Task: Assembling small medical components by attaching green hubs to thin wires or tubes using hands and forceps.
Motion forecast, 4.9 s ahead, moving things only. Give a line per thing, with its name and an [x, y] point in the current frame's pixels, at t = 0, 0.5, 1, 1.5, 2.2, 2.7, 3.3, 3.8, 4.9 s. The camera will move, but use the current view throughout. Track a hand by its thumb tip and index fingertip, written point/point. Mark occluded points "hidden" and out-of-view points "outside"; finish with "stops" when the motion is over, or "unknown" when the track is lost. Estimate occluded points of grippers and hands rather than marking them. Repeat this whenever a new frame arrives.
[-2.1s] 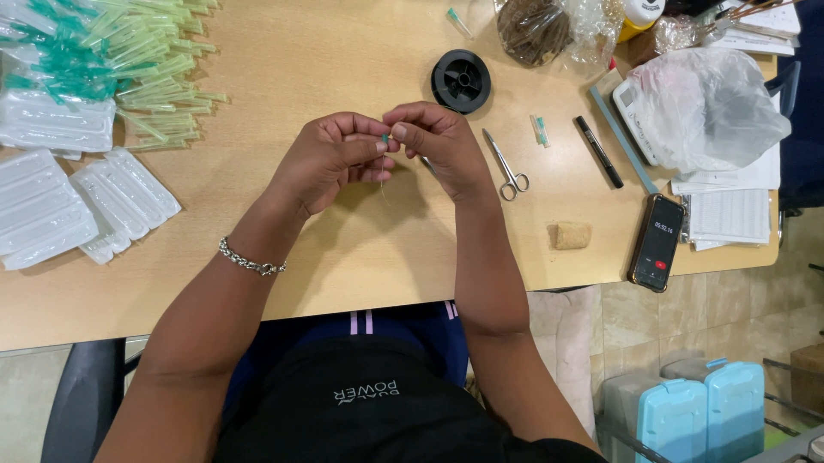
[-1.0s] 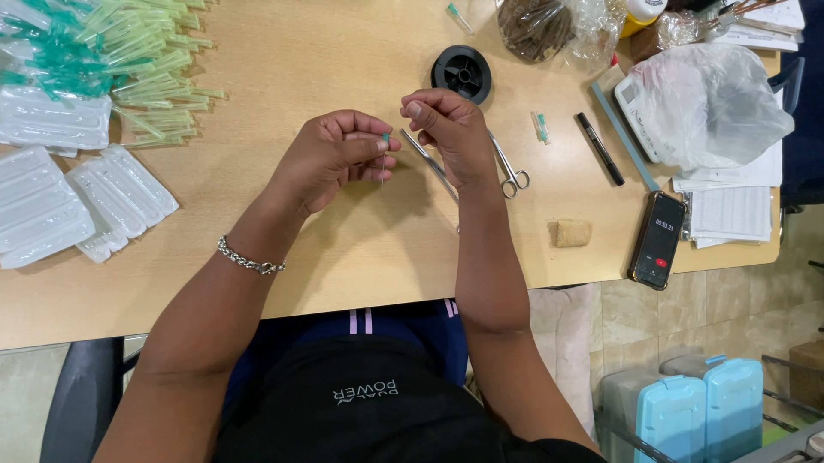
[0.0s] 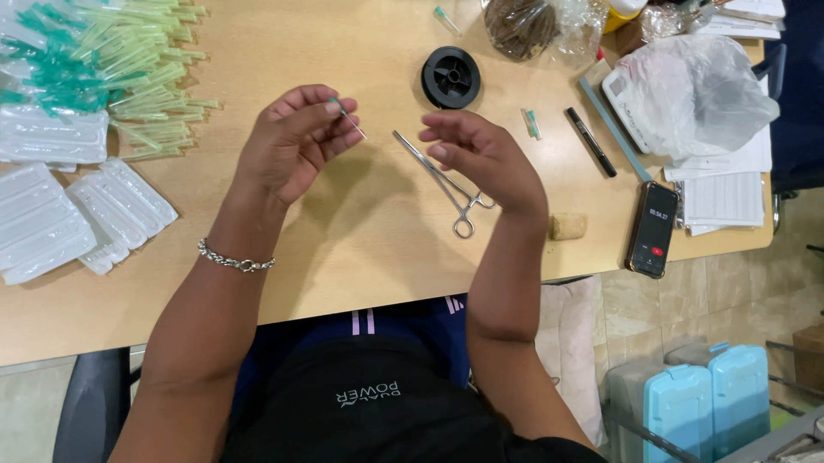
green needle hub: [336, 104] [323, 93] [316, 84] [340, 100] [349, 107] [359, 111] [363, 115] stops
long steel forceps: [440, 179] [439, 182] [426, 188] [362, 183] [369, 175] [376, 175] stops
thin metal needle with thread: [355, 126] [345, 107] [341, 91] [366, 103] [378, 109] [386, 111] stops
left hand: [336, 107]/[334, 96] [319, 93]/[309, 88] [312, 87]/[296, 80] [340, 102]/[323, 96] [352, 115]/[339, 104] [356, 116]/[360, 108] [360, 118]/[363, 116] [367, 119]/[369, 119] [365, 119]/[368, 121]
right hand: [429, 152]/[425, 120] [469, 228]/[472, 192] [466, 232]/[477, 210] [363, 275]/[355, 247] [348, 250]/[365, 244] [350, 245]/[375, 241] [352, 250]/[374, 242] [359, 251]/[377, 244] [357, 242]/[374, 243]

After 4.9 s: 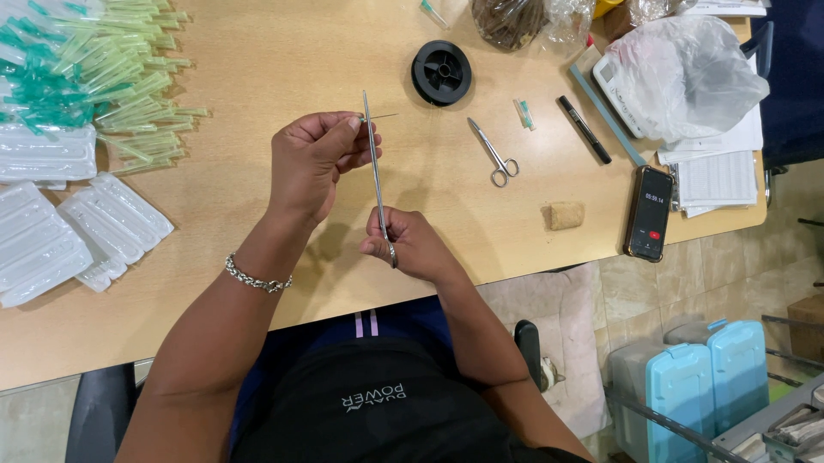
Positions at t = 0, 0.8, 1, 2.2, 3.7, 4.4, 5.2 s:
green needle hub: [362, 120] [361, 124] [362, 125] [321, 85] hidden hidden hidden
long steel forceps: [377, 176] [375, 179] [374, 179] [413, 178] [423, 208] stops
thin metal needle with thread: [382, 116] [381, 124] [384, 126] [344, 74] hidden hidden hidden
left hand: [359, 121]/[362, 122] [359, 123]/[358, 126] [360, 127]/[357, 130] [314, 90]/[322, 85] outside [349, 128]/[351, 122] [352, 136]/[348, 138]
right hand: [357, 245]/[374, 244] [357, 251]/[372, 254] [349, 239]/[379, 240] [440, 226]/[449, 192] [552, 46]/[553, 54] [367, 119]/[379, 121] [364, 130]/[365, 109]

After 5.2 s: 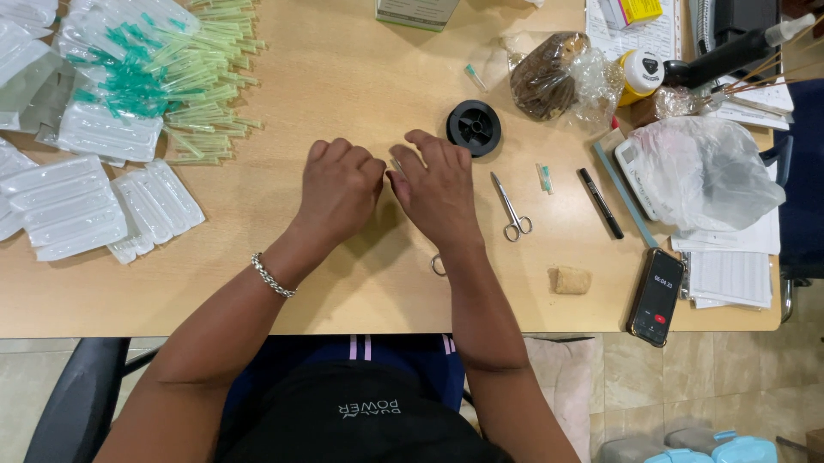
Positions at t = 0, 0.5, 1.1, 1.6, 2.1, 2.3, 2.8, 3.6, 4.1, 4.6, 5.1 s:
long steel forceps: [438, 262] [438, 262] [438, 262] [438, 262] [438, 262] [438, 262] [438, 262] [438, 262] [438, 262] [438, 262] [411, 227]
thin metal needle with thread: hidden [387, 163] [394, 176] stops
left hand: [379, 172]/[374, 173] [384, 170]/[381, 169] [391, 183]/[390, 178] stops
right hand: [391, 168]/[396, 150] [396, 153]/[388, 149] [397, 160]/[397, 162] [395, 162]/[396, 165] [398, 158]/[399, 163] [398, 161]/[398, 164] [395, 163]/[397, 168] [400, 159]/[402, 162] [410, 152]/[400, 149] [438, 255]/[455, 227] [446, 272]/[461, 246]

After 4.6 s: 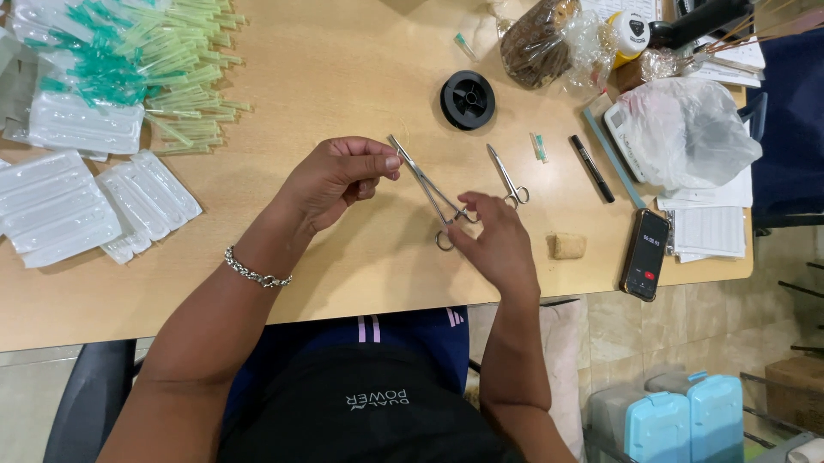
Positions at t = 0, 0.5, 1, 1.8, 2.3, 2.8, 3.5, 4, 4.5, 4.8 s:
long steel forceps: [430, 189] [434, 197] [475, 190] [418, 195] [419, 196] [416, 194] [418, 196] [421, 199] [411, 208] [413, 196]
thin metal needle with thread: [403, 157] [404, 151] [403, 151] [415, 168] [416, 170] [413, 168] [413, 170] [397, 149] [397, 154] [407, 171]
left hand: [398, 164]/[397, 160] [397, 161]/[398, 155] [399, 158]/[398, 153] [416, 173]/[411, 167] [412, 176]/[413, 171] [404, 173]/[408, 167] [402, 176]/[407, 169] [391, 149]/[395, 144] [394, 151]/[395, 148] [404, 170]/[405, 168]
right hand: [447, 229]/[461, 200] [453, 246]/[466, 219] [474, 253]/[506, 226] [476, 275]/[391, 262] [476, 268]/[397, 264] [456, 266]/[401, 268] [441, 256]/[412, 275] [476, 268]/[395, 275] [472, 279]/[389, 285] [473, 263]/[390, 275]

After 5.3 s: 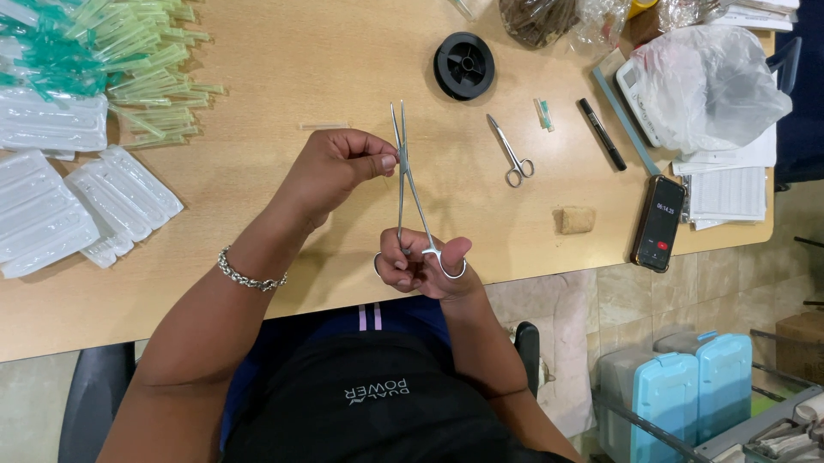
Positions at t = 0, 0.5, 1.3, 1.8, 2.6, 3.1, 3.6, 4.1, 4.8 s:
long steel forceps: [406, 180] [409, 179] [414, 200] [422, 213] [421, 220] stops
left hand: [397, 161]/[397, 156] [400, 158]/[397, 150] [390, 142]/[389, 139] [391, 154]/[390, 149] [387, 166]/[389, 156] [386, 170]/[390, 159] stops
right hand: [476, 244]/[401, 264] [471, 236]/[418, 262] [476, 264]/[413, 278] [439, 296]/[440, 282] [427, 294]/[443, 287] [426, 302]/[446, 289] [418, 291]/[446, 287] [420, 303]/[445, 289] [417, 300]/[444, 286]

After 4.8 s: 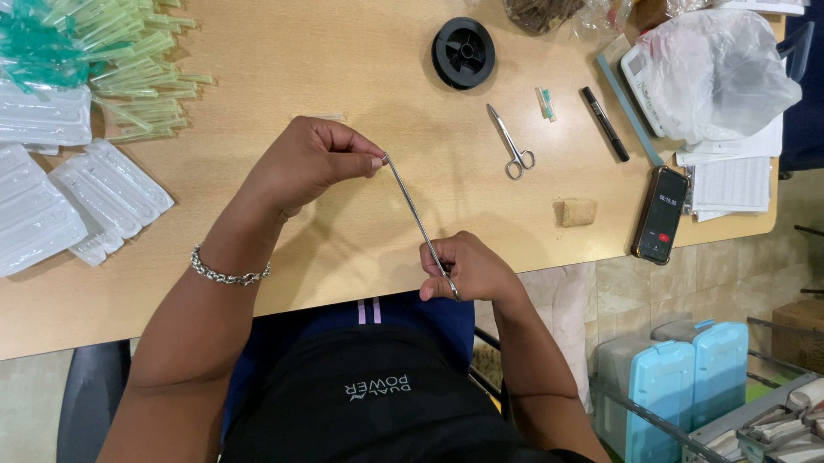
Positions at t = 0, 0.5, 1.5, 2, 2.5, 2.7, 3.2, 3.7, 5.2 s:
long steel forceps: [417, 219] [417, 218] [493, 176] [497, 168] stops
thin metal needle with thread: [385, 161] [382, 163] [371, 131] [353, 119] [365, 122] [369, 123] [375, 126] [356, 107] [331, 90]
left hand: [380, 167]/[387, 155] [380, 168]/[386, 154] [367, 136]/[370, 125] [352, 112]/[352, 108] [360, 124]/[358, 125] [365, 132]/[366, 128] [368, 137]/[369, 133] [349, 104]/[357, 95] [330, 92]/[339, 66]
right hand: [414, 295]/[442, 280] [413, 291]/[440, 283] [481, 237]/[501, 226] [484, 224]/[513, 206] [371, 103]/[360, 102] [375, 109]/[372, 108] [381, 102]/[375, 113] [368, 112]/[368, 114] [358, 120]/[358, 127]

